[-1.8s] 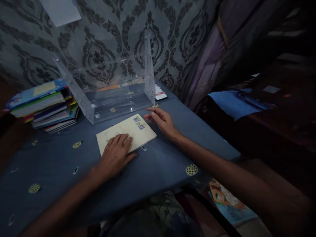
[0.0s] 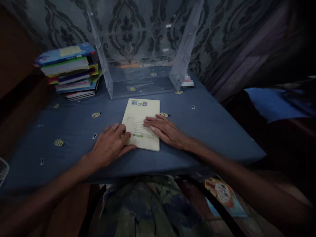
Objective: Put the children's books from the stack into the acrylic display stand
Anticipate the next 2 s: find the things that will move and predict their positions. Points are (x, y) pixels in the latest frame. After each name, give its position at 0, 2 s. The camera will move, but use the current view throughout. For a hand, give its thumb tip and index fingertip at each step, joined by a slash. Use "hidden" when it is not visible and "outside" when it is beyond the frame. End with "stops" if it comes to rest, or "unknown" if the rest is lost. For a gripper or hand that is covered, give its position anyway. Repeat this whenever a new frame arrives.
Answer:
pale yellow book with green band: (141, 124) (150, 100)
left hand: (135, 146)/(130, 139) (125, 102)/(130, 104)
right hand: (151, 129)/(142, 126) (179, 89)/(161, 95)

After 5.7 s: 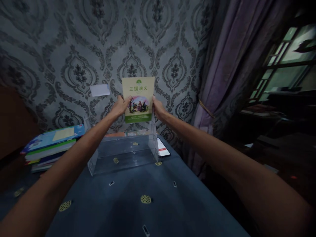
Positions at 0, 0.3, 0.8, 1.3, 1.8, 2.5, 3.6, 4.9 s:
blue fairy-tale book: (57, 137) (57, 137) (56, 137) (45, 147) outside outside (101, 236) (103, 228)
left hand: (130, 96)/(124, 97) (112, 111)/(107, 104) (70, 140)/(63, 139) (46, 156)/(54, 147) outside/(55, 235) (77, 214)/(89, 198) (83, 208)/(93, 194) (98, 209)/(106, 195)

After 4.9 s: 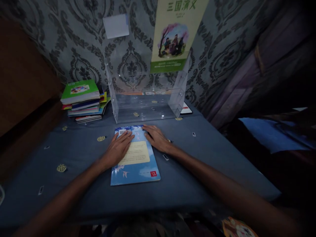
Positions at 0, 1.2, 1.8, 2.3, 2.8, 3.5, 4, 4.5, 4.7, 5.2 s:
blue fairy-tale book: (134, 153) (133, 153) (132, 154) (132, 152) (134, 151) (135, 150) (134, 151) (120, 144) (131, 129) (139, 152)
left hand: (129, 143)/(134, 136) (139, 187)/(156, 184) (136, 179)/(147, 172) (125, 153)/(127, 145) (144, 186)/(144, 164) (142, 177)/(144, 174) (133, 189)/(136, 164) (109, 159)/(114, 145) (110, 128)/(108, 125) (122, 135)/(123, 131)
right hand: (145, 134)/(141, 128) (145, 149)/(137, 144) (120, 141)/(113, 137) (134, 205)/(120, 195) (158, 167)/(146, 160) (158, 178)/(147, 163) (155, 170)/(147, 166) (141, 140)/(138, 137) (150, 99)/(147, 101) (151, 127)/(154, 126)

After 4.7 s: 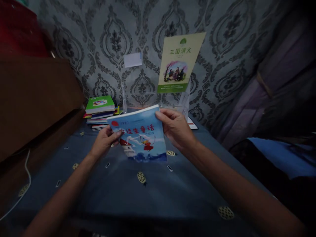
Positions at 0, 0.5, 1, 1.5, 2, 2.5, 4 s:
blue fairy-tale book: (141, 135) (144, 161) (146, 162) (145, 162) (148, 157) (147, 159) (145, 159)
left hand: (124, 132)/(122, 131) (131, 143)/(131, 140) (135, 145)/(136, 141) (148, 143)/(152, 140) (164, 171)/(172, 168) (164, 189)/(164, 177) (136, 185)/(137, 176)
right hand: (156, 113)/(154, 115) (157, 139)/(160, 138) (153, 150)/(149, 144) (161, 139)/(154, 136) (159, 143)/(153, 137) (158, 146)/(153, 140) unknown

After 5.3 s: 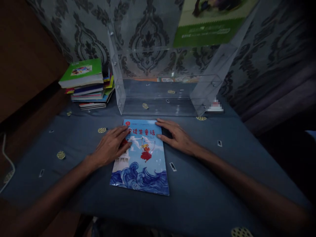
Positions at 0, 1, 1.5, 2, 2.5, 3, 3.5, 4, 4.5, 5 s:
blue fairy-tale book: (141, 153) (125, 150) (124, 148) (122, 152) (117, 156) (131, 152) (130, 158) (133, 156) (126, 157) (127, 156)
left hand: (130, 143)/(131, 131) (152, 159)/(151, 149) (145, 163)/(148, 148) (121, 141)/(120, 130) (116, 134)/(107, 136) (121, 169)/(127, 171) (121, 175)/(126, 175) (107, 164)/(115, 163) (108, 144)/(111, 140) (110, 142)/(115, 133)
right hand: (157, 135)/(154, 123) (168, 149)/(158, 143) (160, 164)/(153, 162) (156, 172)/(150, 161) (153, 151)/(153, 133) (176, 153)/(158, 148) (110, 147)/(99, 144) (134, 135)/(129, 128) (116, 141)/(101, 130) (145, 129)/(136, 123)

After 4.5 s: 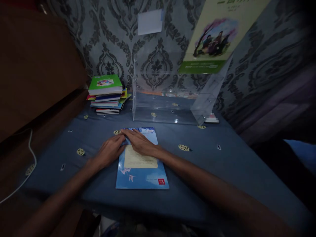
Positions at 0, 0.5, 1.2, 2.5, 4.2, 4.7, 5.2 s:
blue fairy-tale book: (141, 156) (141, 156) (141, 155) (139, 157) (155, 140) (152, 151) (154, 151)
left hand: (125, 144)/(127, 140) (127, 142)/(130, 135) (153, 186)/(168, 183) (115, 191)/(131, 184) (137, 121)/(143, 127) (138, 140)/(136, 137) (174, 147)/(179, 144)
right hand: (132, 141)/(119, 131) (157, 133)/(149, 127) (153, 139)/(149, 126) (152, 206)/(143, 178) (170, 142)/(164, 146) (165, 151)/(169, 154) (172, 149)/(172, 152)

